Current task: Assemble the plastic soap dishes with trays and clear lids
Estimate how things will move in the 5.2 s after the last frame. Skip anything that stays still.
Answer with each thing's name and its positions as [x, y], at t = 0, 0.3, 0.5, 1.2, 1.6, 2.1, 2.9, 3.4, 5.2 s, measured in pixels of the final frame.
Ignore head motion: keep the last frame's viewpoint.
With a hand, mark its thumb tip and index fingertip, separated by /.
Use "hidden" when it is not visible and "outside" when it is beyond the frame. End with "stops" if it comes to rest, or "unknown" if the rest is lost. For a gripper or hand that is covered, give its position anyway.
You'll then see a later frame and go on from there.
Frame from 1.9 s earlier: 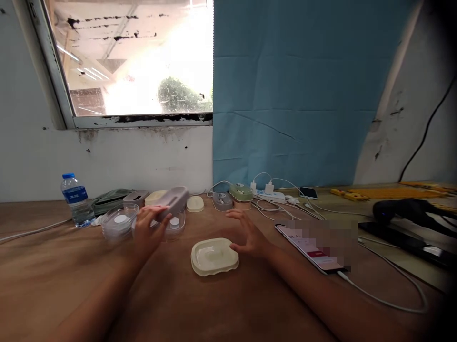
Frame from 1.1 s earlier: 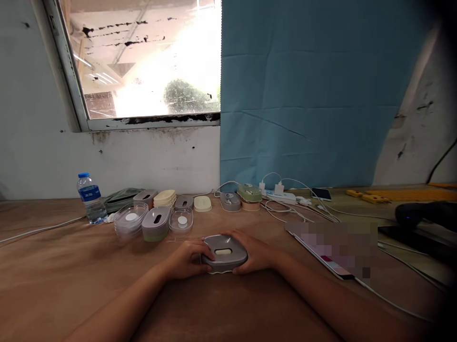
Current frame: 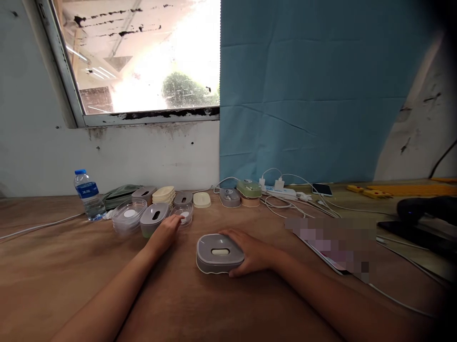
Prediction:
grey slotted tray: [220, 253] [219, 254] [219, 254] [219, 254] [219, 254] [218, 258] [213, 261] [215, 260] [230, 191]
clear lid with sticker: [183, 216] [202, 210] [211, 222] [228, 227] [222, 236] [218, 249] [213, 252] [215, 251] [230, 184]
left hand: [181, 223]/[186, 219] [181, 216]/[182, 207] [187, 222]/[190, 215] [201, 259]/[200, 253] [198, 249]/[195, 222] [206, 252]/[207, 234] [193, 264]/[196, 241] [194, 264]/[199, 240] [174, 225]/[177, 225]
right hand: [236, 280]/[220, 234] [227, 253]/[229, 210] [228, 245]/[230, 212] [228, 265]/[230, 209] [230, 266]/[223, 218] [236, 280]/[218, 233] [232, 286]/[212, 239] [237, 285]/[214, 240] [197, 206]/[198, 202]

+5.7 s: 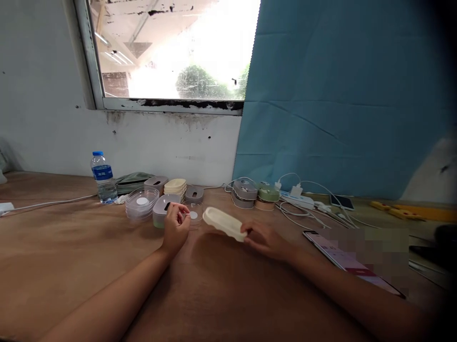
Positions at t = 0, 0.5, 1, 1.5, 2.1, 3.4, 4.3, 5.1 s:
cream soap dish base: [225, 224] [237, 250] [237, 251] [244, 256] [244, 256] [244, 256] [245, 268] [246, 271]
grey slotted tray: [164, 208] [171, 205] [171, 204] [169, 198] [161, 231] [230, 240] [234, 247] [238, 250]
left hand: [187, 214]/[189, 214] [176, 208]/[175, 207] [176, 212]/[172, 214] [181, 208]/[184, 208] [180, 228]/[161, 211] [219, 261]/[220, 232] [222, 272]/[223, 243] [222, 275]/[224, 249]
right hand: [246, 238]/[242, 233] [258, 268]/[247, 253] [261, 268]/[248, 254] [259, 261]/[248, 242] [259, 261]/[248, 245] [246, 260]/[241, 233] [253, 276]/[242, 243] [255, 277]/[241, 237]

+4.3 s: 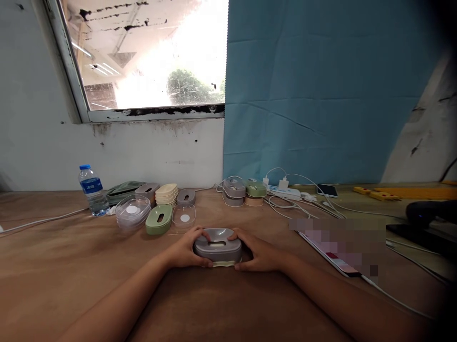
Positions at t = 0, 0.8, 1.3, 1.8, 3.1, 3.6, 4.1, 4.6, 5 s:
clear lid with sticker: [184, 217] [184, 217] [184, 217] [184, 217] [211, 216] [205, 210] [237, 229] [222, 235] [219, 238]
left hand: [211, 270]/[212, 243] [211, 273]/[213, 248] [212, 273]/[214, 249] [205, 271]/[221, 256] [190, 215]/[186, 207] [206, 233]/[197, 223] [227, 268]/[235, 253] [204, 231]/[201, 214] [204, 235]/[201, 221]
right hand: [240, 271]/[229, 241] [242, 272]/[229, 235] [243, 274]/[232, 243] [241, 275]/[230, 246] [238, 264]/[235, 221] [236, 241]/[235, 216] [240, 261]/[229, 223] [244, 257]/[233, 220] [239, 261]/[228, 231]

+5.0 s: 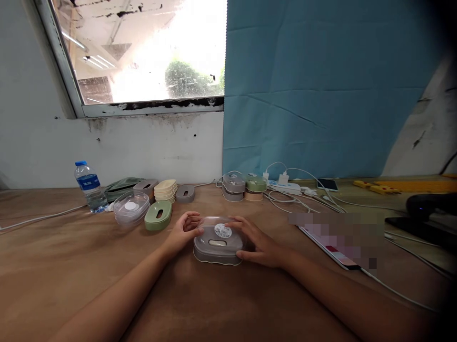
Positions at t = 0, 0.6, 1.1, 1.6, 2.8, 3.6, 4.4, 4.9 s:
grey slotted tray: [218, 246] [216, 248] [214, 250] [215, 251] [207, 231] [215, 241] [218, 217] [212, 194]
clear lid with sticker: [218, 233] [216, 237] [215, 241] [214, 241] [207, 222] [215, 232] [218, 209] [213, 187]
left hand: [203, 230]/[200, 216] [200, 233]/[202, 223] [197, 234]/[201, 224] [198, 235]/[203, 225] [193, 223]/[190, 213] [202, 255]/[199, 213] [196, 231]/[195, 216] [191, 228]/[193, 226]
right hand: [239, 256]/[227, 226] [235, 258]/[223, 231] [230, 262]/[217, 234] [236, 278]/[219, 233] [215, 243]/[215, 218] [227, 253]/[219, 228] [221, 231]/[221, 208] [208, 198]/[208, 190]

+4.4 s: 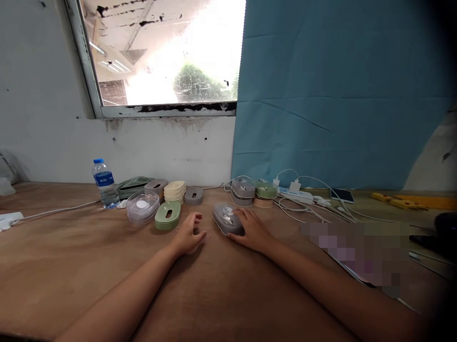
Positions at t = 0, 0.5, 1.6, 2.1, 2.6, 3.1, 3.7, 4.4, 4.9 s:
grey slotted tray: [228, 221] [221, 198] stops
clear lid with sticker: [228, 214] [222, 191] stops
grey slotted tray: [193, 195] [193, 195] [200, 202] [252, 221] [256, 222] [256, 223] [255, 221] [249, 226] [232, 244]
cream soap dish base: [174, 186] [174, 186] [174, 186] [174, 186] [179, 185] [180, 184] [238, 242] [233, 252] [232, 257]
left hand: [206, 234]/[205, 219] [200, 231]/[203, 228] [185, 221]/[187, 216] [175, 220]/[176, 212] [180, 189]/[177, 187] [179, 189]/[178, 185] [220, 256]/[219, 250] [217, 267]/[217, 228] [218, 260]/[217, 233]
right hand: [231, 236]/[231, 212] [216, 202]/[217, 193] [209, 217]/[206, 212] [266, 236]/[259, 231] [273, 234]/[273, 230] [273, 234]/[272, 231] [254, 243]/[253, 224] [256, 247]/[250, 232] [253, 265]/[236, 238]

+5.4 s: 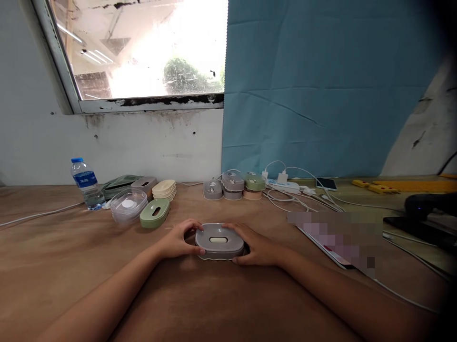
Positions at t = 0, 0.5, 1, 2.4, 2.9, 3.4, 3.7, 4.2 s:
grey slotted tray: [219, 240] [220, 241] [219, 241] [219, 242] [221, 243] [220, 243] [223, 251] [206, 214]
clear lid with sticker: [129, 203] [130, 202] [131, 199] [217, 225] [220, 233] [220, 233] [222, 241] [205, 206]
left hand: [204, 255]/[205, 232] [130, 210]/[139, 205] [129, 202]/[132, 193] [199, 226]/[199, 214] [204, 235]/[212, 228] [205, 256]/[212, 228] [201, 260]/[212, 231] [170, 207]/[171, 204]
right hand: [237, 263]/[223, 226] [237, 264]/[225, 226] [238, 263]/[225, 226] [234, 242]/[227, 222] [238, 263]/[228, 226] [243, 264]/[230, 230] [246, 275]/[226, 237] [213, 228]/[206, 205]

